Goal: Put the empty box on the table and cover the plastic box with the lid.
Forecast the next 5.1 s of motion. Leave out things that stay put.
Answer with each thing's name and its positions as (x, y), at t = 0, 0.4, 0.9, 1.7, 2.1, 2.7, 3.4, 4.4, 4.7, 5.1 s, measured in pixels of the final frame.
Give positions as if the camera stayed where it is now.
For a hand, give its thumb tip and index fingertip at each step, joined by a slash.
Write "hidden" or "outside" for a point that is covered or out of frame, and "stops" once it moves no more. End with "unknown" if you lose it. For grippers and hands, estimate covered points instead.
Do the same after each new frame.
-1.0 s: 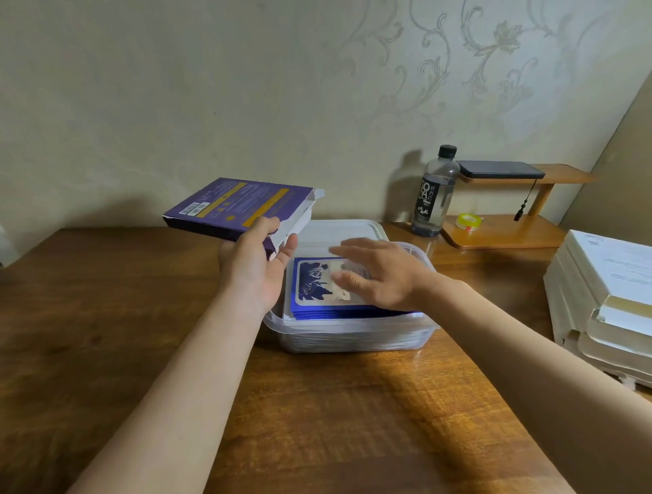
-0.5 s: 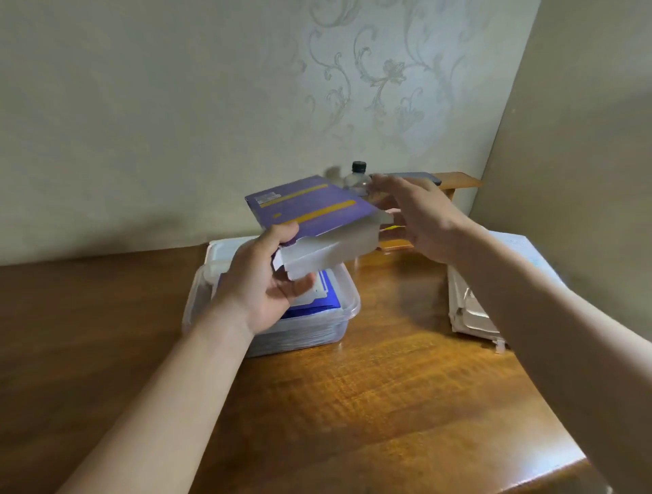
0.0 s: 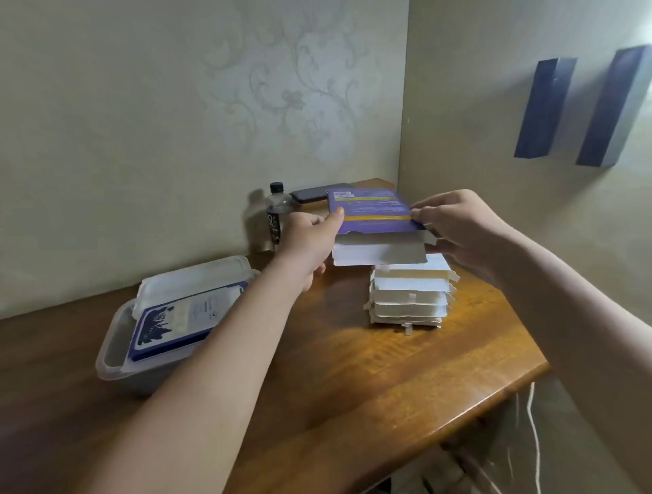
purple facial mask box: (375, 216) (406, 236) (406, 248) (407, 239) stops
white plastic lid: (194, 285) (194, 285) (194, 285) (194, 285) (194, 285) (194, 285) (190, 273) (196, 284) (198, 308) (202, 313)
left hand: (339, 206)/(328, 231) (381, 229)/(373, 251) (383, 242)/(376, 266) (352, 219)/(348, 235) (193, 224)/(196, 244) (106, 271)/(109, 290) (116, 274)/(121, 285) (92, 291)/(116, 286) (111, 313)/(122, 299) (107, 325)/(125, 301)
right hand: (413, 217)/(404, 217) (451, 239)/(442, 243) (445, 247)/(441, 254) (434, 221)/(423, 227) (273, 221)/(275, 235) (237, 234)/(248, 256) (241, 239)/(243, 262) (258, 264)/(256, 258) (253, 268)/(244, 273) (257, 281)/(258, 272)

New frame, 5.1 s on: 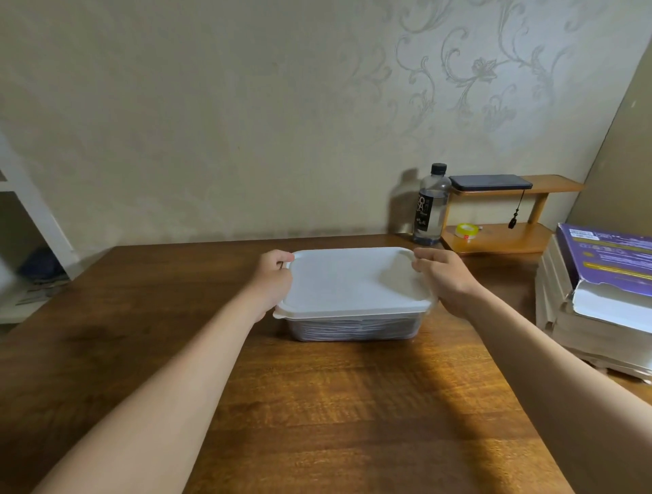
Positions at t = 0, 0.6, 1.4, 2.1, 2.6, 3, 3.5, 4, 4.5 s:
left hand: (279, 271)/(292, 253) (329, 266)/(309, 245) (323, 267)/(317, 251) (325, 270)/(316, 252) (338, 270)/(316, 253) (340, 269)/(334, 248) (347, 277)/(343, 257) stops
right hand: (415, 264)/(412, 255) (416, 270)/(407, 260) (321, 255)/(320, 243) (367, 254)/(366, 240) (362, 272)/(367, 252) (354, 284)/(362, 258) (351, 279)/(357, 253) stops

